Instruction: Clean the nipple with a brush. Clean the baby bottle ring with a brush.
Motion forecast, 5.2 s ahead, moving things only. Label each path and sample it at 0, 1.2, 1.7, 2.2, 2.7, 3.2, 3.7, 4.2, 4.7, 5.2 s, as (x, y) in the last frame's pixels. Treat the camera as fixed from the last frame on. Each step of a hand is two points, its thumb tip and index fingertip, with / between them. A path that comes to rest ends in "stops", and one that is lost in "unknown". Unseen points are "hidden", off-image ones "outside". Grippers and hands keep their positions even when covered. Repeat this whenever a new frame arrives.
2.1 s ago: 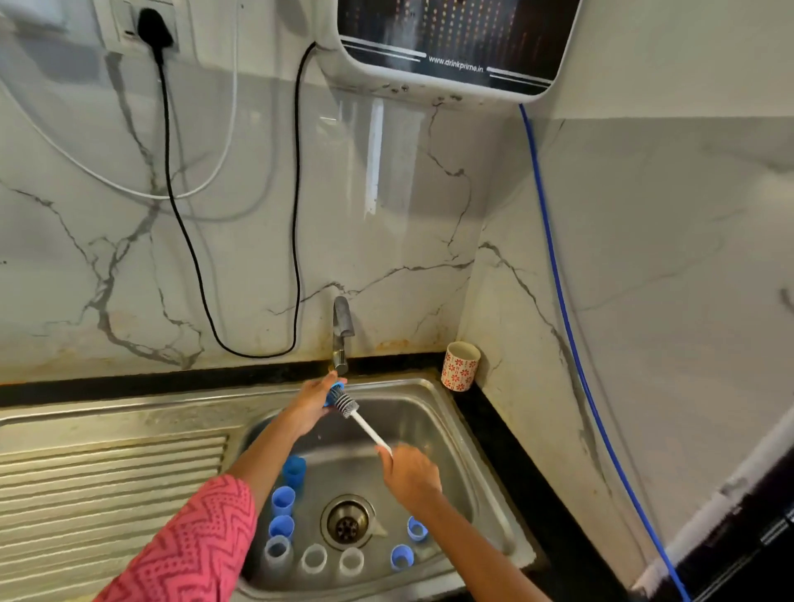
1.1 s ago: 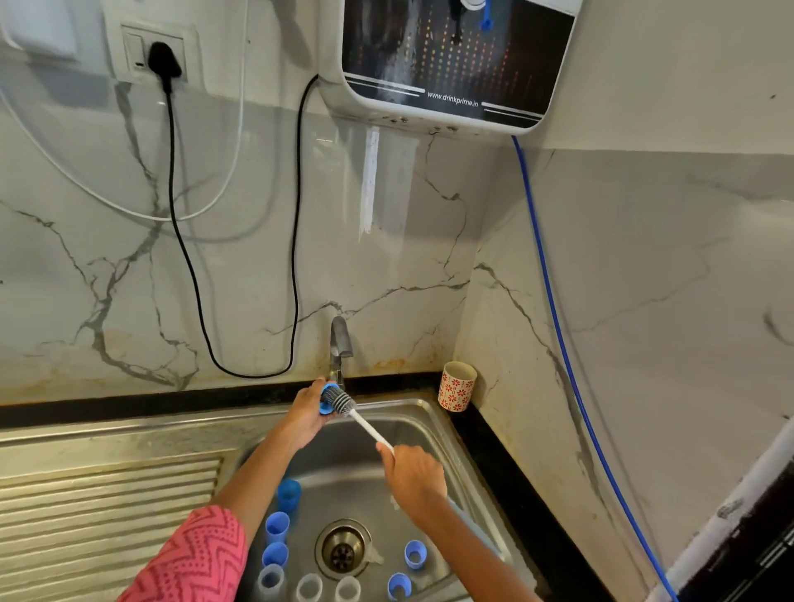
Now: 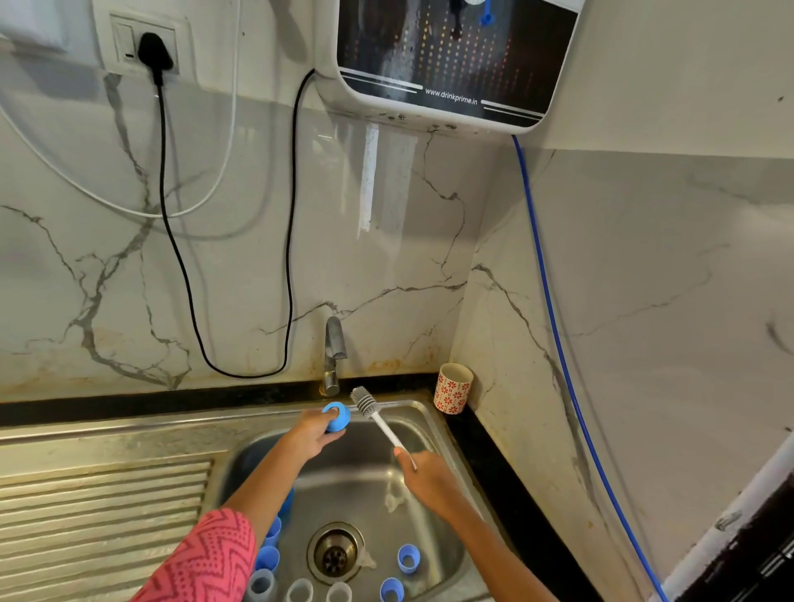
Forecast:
bottle brush with grey head and white stem: (390, 433) (352, 438) (361, 435) (344, 466) (349, 465) (350, 460) (359, 477) (408, 518) (412, 511) (398, 505)
sky-blue bottle ring: (336, 416) (310, 415) (315, 407) (283, 401) (299, 414) (303, 419) (273, 415) (345, 542) outside outside
left hand: (339, 422)/(334, 421) (313, 434)/(308, 425) (308, 405)/(307, 404) (278, 400)/(276, 401) (291, 415)/(291, 414) (293, 421)/(291, 419) (266, 407)/(269, 416) (347, 546)/(347, 549) outside (359, 569)/(361, 569)
right hand: (395, 455)/(405, 491) (358, 444)/(369, 462) (366, 440)/(378, 458) (357, 466)/(371, 482) (351, 466)/(365, 490) (355, 460)/(367, 482) (365, 478)/(381, 489) (419, 525)/(430, 536) (421, 509)/(433, 526) (408, 503)/(418, 517)

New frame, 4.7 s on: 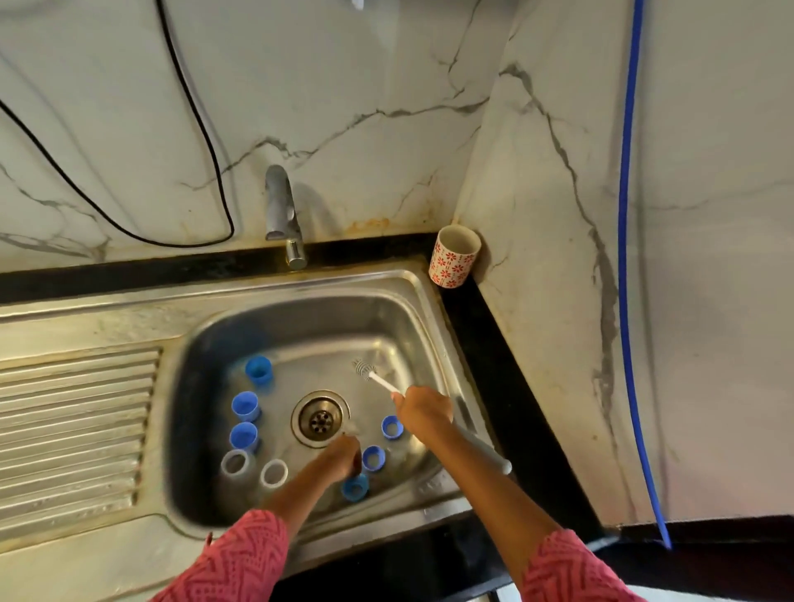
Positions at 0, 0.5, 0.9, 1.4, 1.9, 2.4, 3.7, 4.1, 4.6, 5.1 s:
bottle brush with grey head and white stem: (388, 386) (375, 376) (377, 373) (365, 361) (353, 351) (353, 353) (339, 358) (343, 363) (344, 362) (344, 346)
clear silicone nipple: (351, 429) (350, 427) (350, 424) (287, 298) (295, 321) (302, 342) hidden (294, 282) (292, 329) (289, 288)
left hand: (353, 463)/(353, 466) (338, 427)/(341, 425) (356, 416)/(345, 421) (293, 301)/(287, 297) (294, 245)/(285, 265) (310, 342)/(315, 340) (296, 268)/(292, 264) (310, 284)/(294, 262) (295, 323)/(302, 334) (287, 273)/(298, 267)
right hand: (397, 387)/(412, 398) (385, 376)/(398, 386) (387, 373)/(399, 383) (376, 362)/(388, 371) (362, 354)/(376, 364) (360, 356)/(374, 369) (345, 361)/(364, 370) (352, 366)/(371, 377) (353, 371)/(369, 386) (354, 360)/(377, 363)

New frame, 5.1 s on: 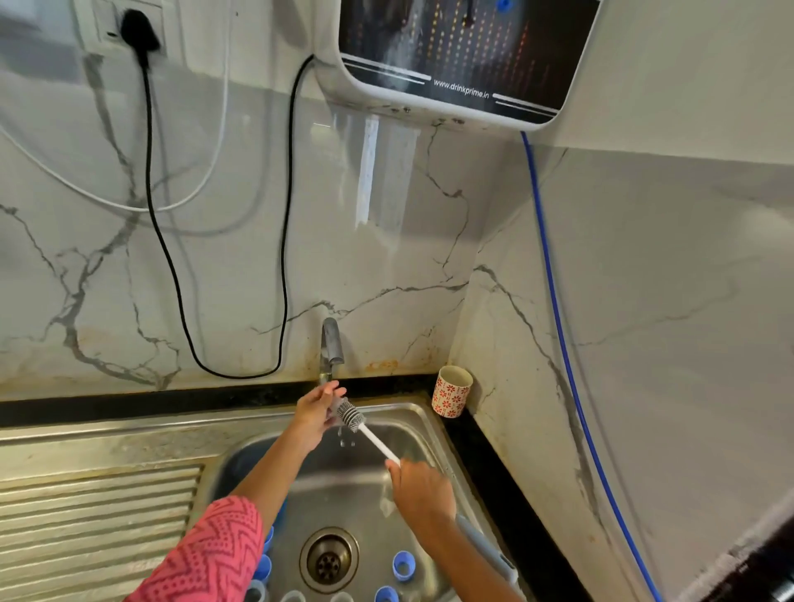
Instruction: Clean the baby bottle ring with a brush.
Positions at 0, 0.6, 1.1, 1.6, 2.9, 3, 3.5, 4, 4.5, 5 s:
bottle brush with grey head and white stem: (381, 447) (369, 448) (361, 441) (373, 449) (379, 446) (372, 454) (367, 456) (375, 452) (386, 450) (388, 456)
clear silicone nipple: (335, 403) (333, 416) (332, 409) (321, 428) (332, 418) (331, 416) (328, 415) (328, 418) (336, 431) (328, 420)
left hand: (335, 391)/(341, 388) (332, 414)/(339, 404) (331, 406)/(336, 400) (331, 415)/(326, 418) (333, 410)/(333, 418) (333, 409)/(331, 413) (328, 410)/(327, 414) (330, 415)/(329, 412) (333, 415)/(343, 429) (319, 409)/(336, 428)
right hand: (391, 455)/(405, 465) (378, 453)/(394, 486) (372, 445)/(379, 482) (377, 493)/(400, 484) (385, 452)/(398, 466) (377, 461)/(390, 475) (374, 464)/(385, 483) (382, 458)/(393, 478) (390, 461)/(395, 491) (393, 457)/(404, 473)

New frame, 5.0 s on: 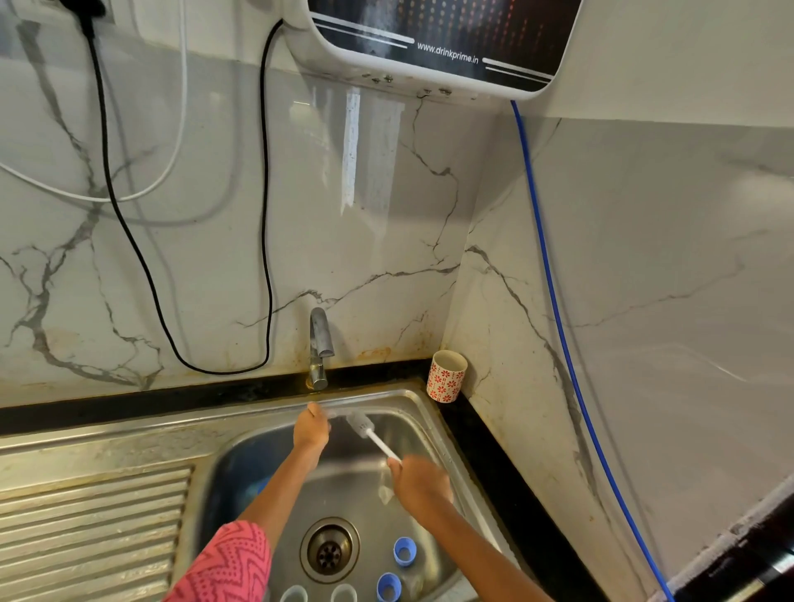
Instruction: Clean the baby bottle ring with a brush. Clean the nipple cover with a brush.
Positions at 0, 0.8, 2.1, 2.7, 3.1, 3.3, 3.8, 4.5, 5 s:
bottle brush with grey head and white stem: (385, 448) (378, 453) (409, 482) (420, 481) (417, 477) (407, 476) (364, 457) (371, 452) (378, 449)
clear silicone nipple: (321, 415) (335, 413) (371, 503) hidden hidden hidden hidden hidden hidden
clear silicone nipple: (416, 583) (416, 583) hidden hidden hidden (409, 516) (312, 411) (333, 406) (336, 410)
left hand: (311, 404)/(329, 422) (329, 409)/(335, 425) (376, 496)/(370, 514) (411, 568)/(401, 555) (417, 561)/(415, 560) (400, 520)/(395, 527) (308, 411)/(307, 420) (327, 412)/(336, 417) (327, 425)/(336, 423)
right hand: (390, 450)/(402, 464) (382, 460)/(392, 483) (418, 491)/(428, 523) (430, 490)/(441, 526) (427, 483)/(437, 512) (414, 481)/(424, 507) (374, 464)/(385, 486) (378, 458)/(386, 485) (384, 457)/(389, 487)

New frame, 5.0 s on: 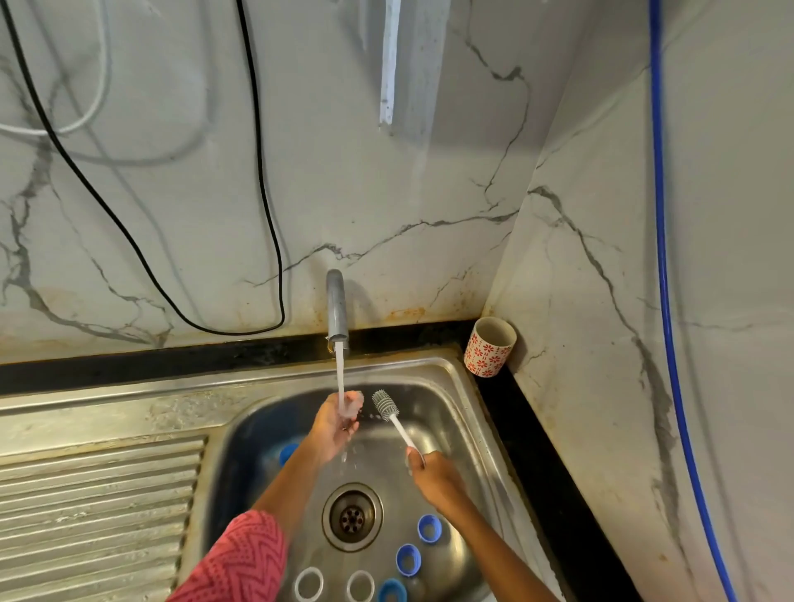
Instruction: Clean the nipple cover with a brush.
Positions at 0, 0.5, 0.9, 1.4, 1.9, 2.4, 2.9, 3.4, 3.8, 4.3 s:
bottle brush with grey head and white stem: (403, 433) (401, 441) (373, 461) (383, 454) (407, 463) (425, 497) (387, 476) (370, 470) (357, 480) (362, 463)
clear silicone nipple: (351, 403) (353, 409) (347, 420) (340, 433) (333, 447) (374, 452) (339, 412) (345, 404) (330, 407) (316, 416)
left hand: (347, 401)/(357, 400) (357, 410)/(361, 408) (333, 349)/(335, 350) (341, 349)/(336, 351) (334, 450)/(334, 427) (370, 460)/(369, 451) (341, 403)/(352, 405) (338, 396)/(364, 399) (326, 399)/(349, 398) (311, 401)/(318, 397)
right hand: (410, 444)/(414, 476) (408, 452)/(414, 483) (382, 468)/(394, 498) (394, 460)/(404, 486) (420, 477)/(429, 500) (433, 514)/(442, 544) (397, 496)/(411, 497) (380, 486)/(384, 528) (371, 476)/(377, 533) (365, 537)/(400, 532)

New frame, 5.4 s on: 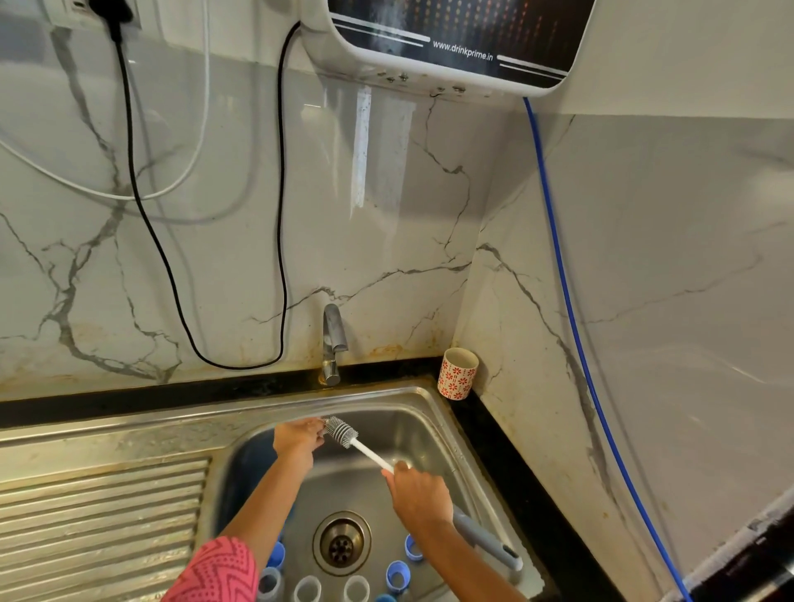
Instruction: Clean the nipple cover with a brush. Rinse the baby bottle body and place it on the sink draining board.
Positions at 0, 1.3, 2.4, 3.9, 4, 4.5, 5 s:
bottle brush with grey head and white stem: (375, 458) (367, 456) (426, 495) (413, 461) (410, 461) (378, 451) (384, 423)
clear silicone nipple: (323, 427) (321, 431) (382, 529) hidden hidden hidden hidden
clear silicone nipple: hidden hidden hidden (367, 460) (362, 456) (319, 400) hidden
left hand: (322, 428)/(316, 426) (317, 428)/(313, 426) (398, 538)/(391, 531) (374, 467)/(367, 474) (359, 469)/(358, 468) (323, 399)/(319, 414) (339, 357)/(320, 372)
right hand: (387, 466)/(402, 471) (378, 466)/(388, 494) (435, 501)/(448, 531) (424, 465)/(431, 487) (420, 465)/(428, 484) (385, 456)/(388, 473) (362, 455)/(400, 443)

